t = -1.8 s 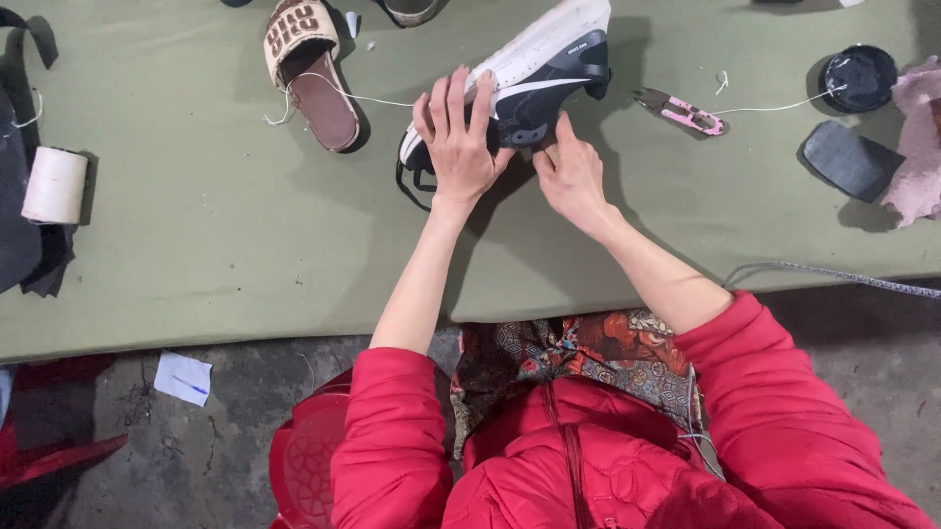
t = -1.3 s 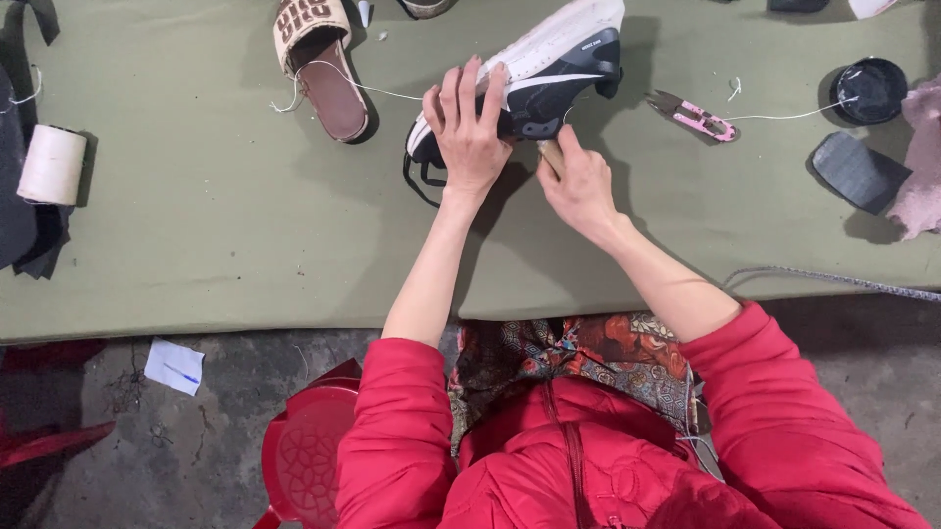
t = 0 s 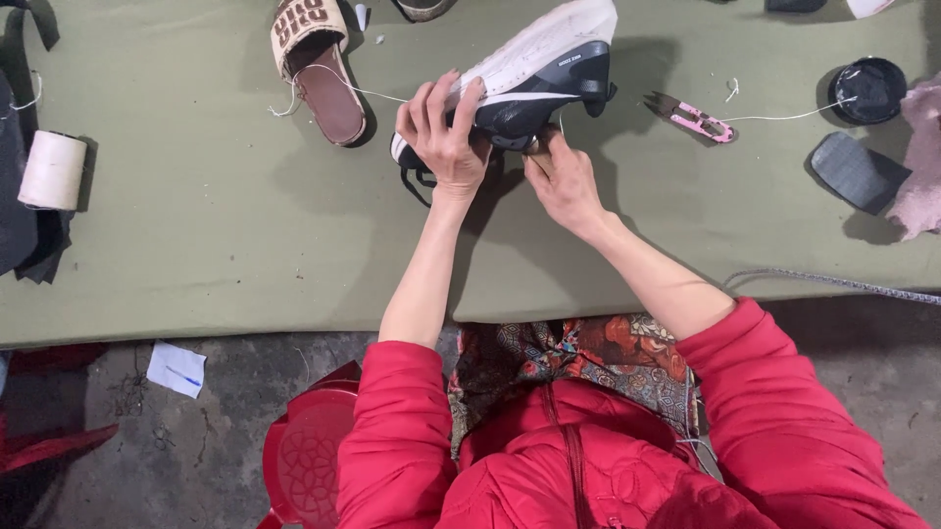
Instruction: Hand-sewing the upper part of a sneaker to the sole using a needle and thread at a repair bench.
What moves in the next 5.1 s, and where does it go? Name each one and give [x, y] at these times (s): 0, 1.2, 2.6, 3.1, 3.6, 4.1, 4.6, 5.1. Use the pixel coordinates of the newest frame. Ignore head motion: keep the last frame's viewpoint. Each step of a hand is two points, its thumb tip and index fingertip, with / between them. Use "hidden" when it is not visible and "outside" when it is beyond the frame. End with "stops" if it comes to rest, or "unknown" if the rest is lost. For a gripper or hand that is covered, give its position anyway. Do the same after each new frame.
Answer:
wooden-handled sewing awl: [538, 151] [538, 154] [539, 154] [540, 155] [543, 158] [540, 154] [540, 151] [534, 104]
left hand: [469, 100]/[480, 85] [468, 109]/[480, 87] [464, 121]/[481, 87] [466, 112]/[480, 89] [464, 117]/[463, 103] [460, 103]/[485, 89] [468, 113]/[488, 82] [498, 84]/[493, 58]
right hand: [533, 159]/[541, 143] [526, 158]/[532, 159] [529, 161]/[538, 157] [526, 160]/[541, 166] [528, 163]/[531, 152] [525, 157]/[541, 163] [526, 153]/[533, 149] [546, 118]/[547, 97]

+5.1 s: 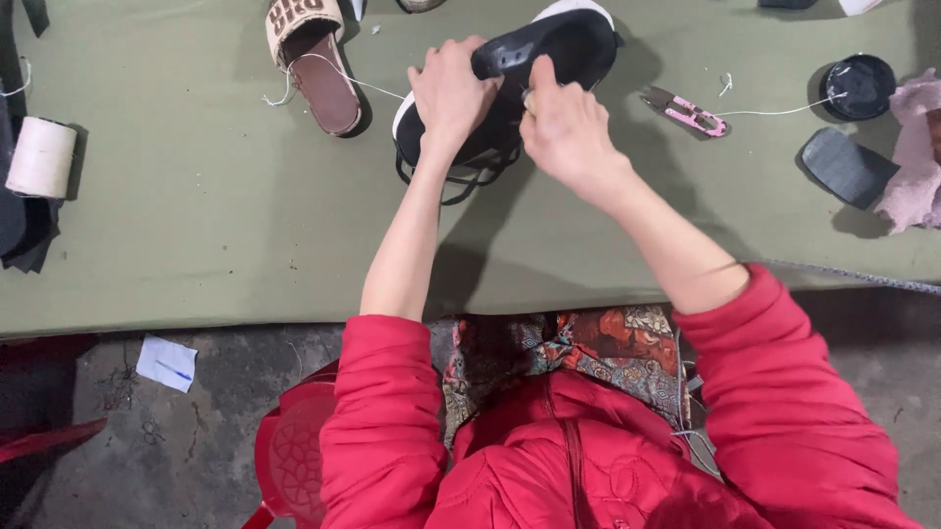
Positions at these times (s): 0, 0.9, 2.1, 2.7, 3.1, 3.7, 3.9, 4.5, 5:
wooden-handled sewing awl: [529, 100] hidden hidden hidden hidden hidden [525, 69] [522, 80] [521, 83]
left hand: [494, 80]/[489, 54] [485, 74]/[477, 73] [492, 73]/[477, 64] [490, 72]/[476, 57] [492, 72]/[474, 55] [491, 78]/[475, 60] [490, 77]/[474, 58] [493, 76]/[476, 63] [493, 75]/[477, 67]
right hand: [541, 114]/[542, 93] [519, 104]/[513, 64] [520, 86]/[528, 68] [526, 75]/[532, 68] [529, 96]/[516, 68] [519, 57]/[534, 65] [524, 69]/[539, 64] [540, 83]/[547, 87] [539, 88]/[540, 87]

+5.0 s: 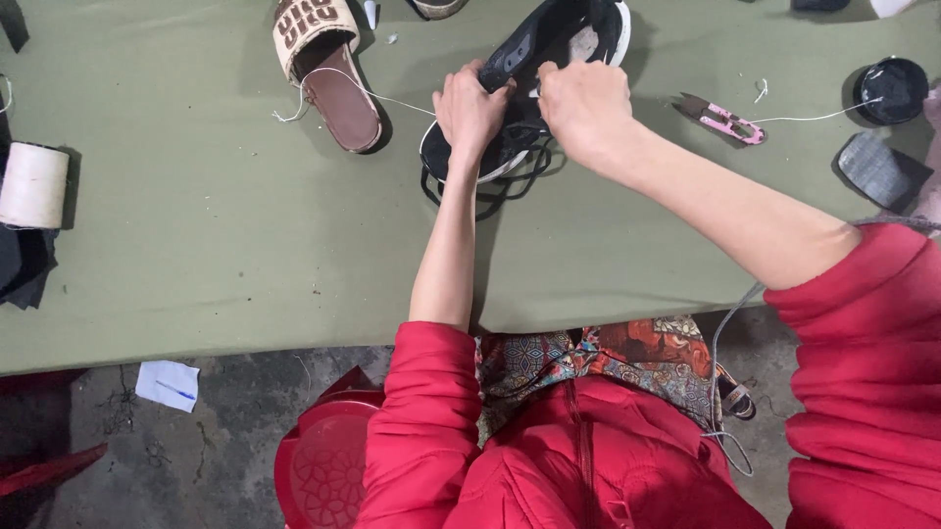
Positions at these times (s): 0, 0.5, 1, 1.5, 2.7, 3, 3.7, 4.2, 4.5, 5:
black sneaker with white sole: [523, 88] [524, 81] [525, 81] [525, 85] [548, 114] [558, 131] [542, 140] [532, 137] stops
left hand: [510, 83]/[491, 73] [506, 91]/[493, 83] [512, 97]/[494, 78] [508, 93]/[496, 82] [518, 122]/[524, 114] [528, 139]/[536, 132] [506, 147]/[515, 134] [505, 169]/[506, 120] [507, 134]/[507, 135] [511, 111]/[510, 118]
right hand: [560, 96]/[561, 95] [550, 112]/[542, 115] [541, 107]/[544, 94] [546, 99]/[549, 99] [561, 153]/[559, 158] [562, 165]/[552, 168] [542, 170]/[538, 177] [541, 181]/[531, 173] [539, 178]/[529, 162] [526, 173]/[527, 146]

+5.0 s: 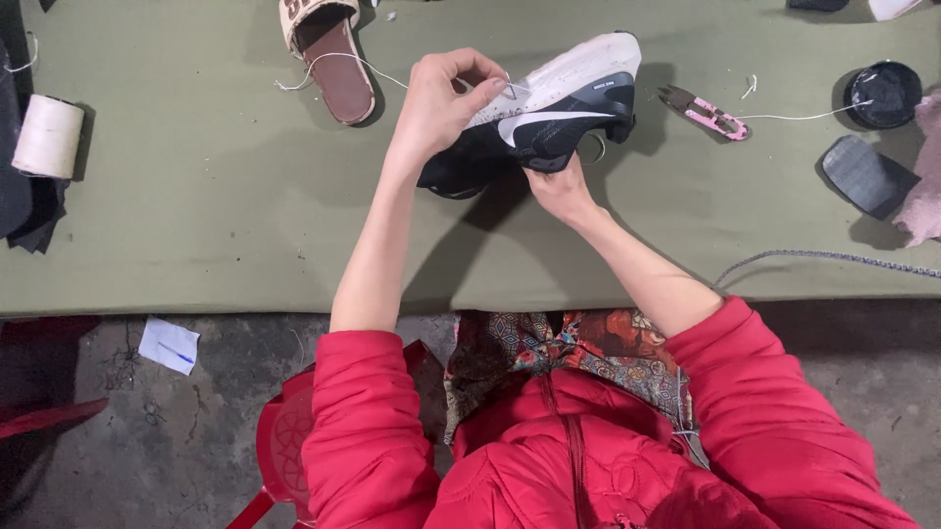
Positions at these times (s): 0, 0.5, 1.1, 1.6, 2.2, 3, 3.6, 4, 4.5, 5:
left hand: [502, 82]/[501, 89] [496, 77]/[498, 84] [492, 68]/[489, 77] [497, 66]/[497, 76] [498, 61]/[498, 69] [507, 63]/[514, 63] [496, 67]/[503, 71] [480, 66]/[504, 58] [511, 87]/[512, 71] [541, 156]/[518, 70]
right hand: [522, 153]/[524, 126] [519, 156]/[526, 125] [523, 158]/[518, 133] [532, 158]/[539, 172] [528, 157]/[525, 156] [526, 152]/[522, 147] [534, 147]/[538, 161] [536, 150]/[543, 166] [535, 147]/[528, 148] [540, 147]/[537, 113]

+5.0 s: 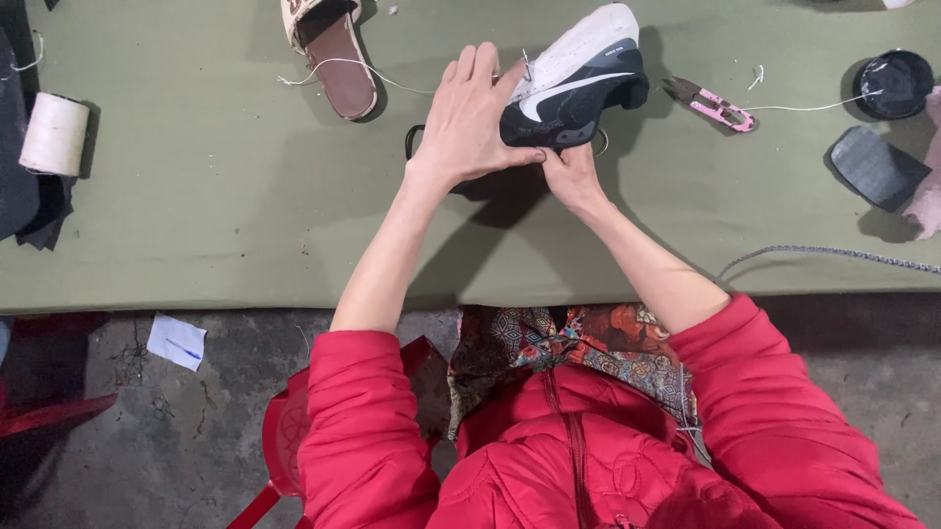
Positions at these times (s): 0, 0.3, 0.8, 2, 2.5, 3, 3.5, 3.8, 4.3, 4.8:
left hand: [543, 153]/[519, 66] [512, 123]/[515, 66] [496, 111]/[514, 68] [485, 113]/[512, 63] [487, 114]/[512, 63] [489, 114]/[513, 64] [482, 112]/[516, 66] stops
right hand: [542, 144]/[539, 109] [540, 133]/[540, 149] [541, 136]/[537, 137] [535, 142]/[533, 140] [537, 142]/[537, 140] [540, 144]/[535, 143] [542, 150]/[546, 144] [544, 150]/[535, 149] [545, 159]/[537, 156] [547, 153]/[554, 144]

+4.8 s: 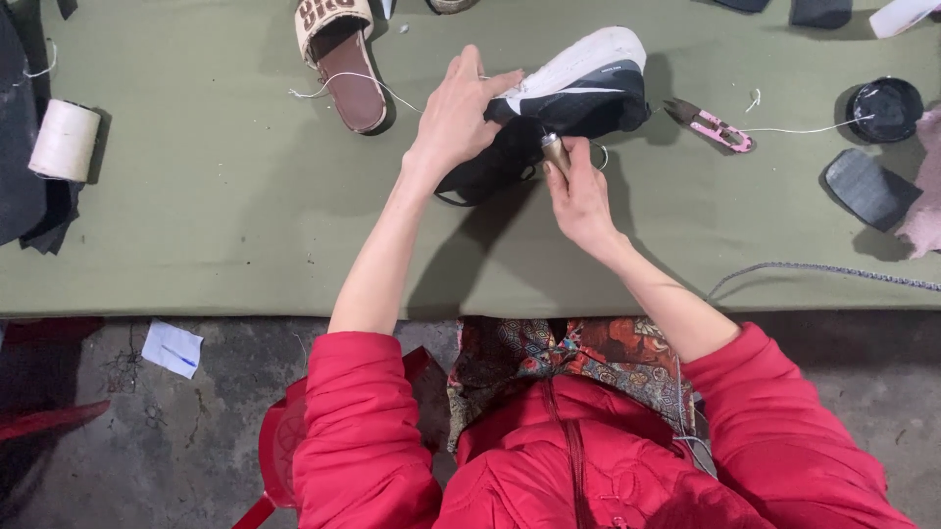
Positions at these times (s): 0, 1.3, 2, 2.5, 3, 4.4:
black sneaker with white sole: [534, 112] [533, 70] stops
wooden-handled sewing awl: [553, 148] [563, 125] [565, 78] [561, 81] [563, 84] [565, 91]
left hand: [487, 119]/[516, 73] [497, 75]/[510, 60] [523, 53]/[519, 47] [524, 47]/[520, 49] [520, 48]/[518, 51] [521, 55]/[519, 61]
right hand: [552, 166]/[559, 157] [566, 145]/[567, 121] [585, 79]/[573, 71] [570, 92]/[571, 76] [579, 90]/[574, 80] [576, 100]/[570, 86]

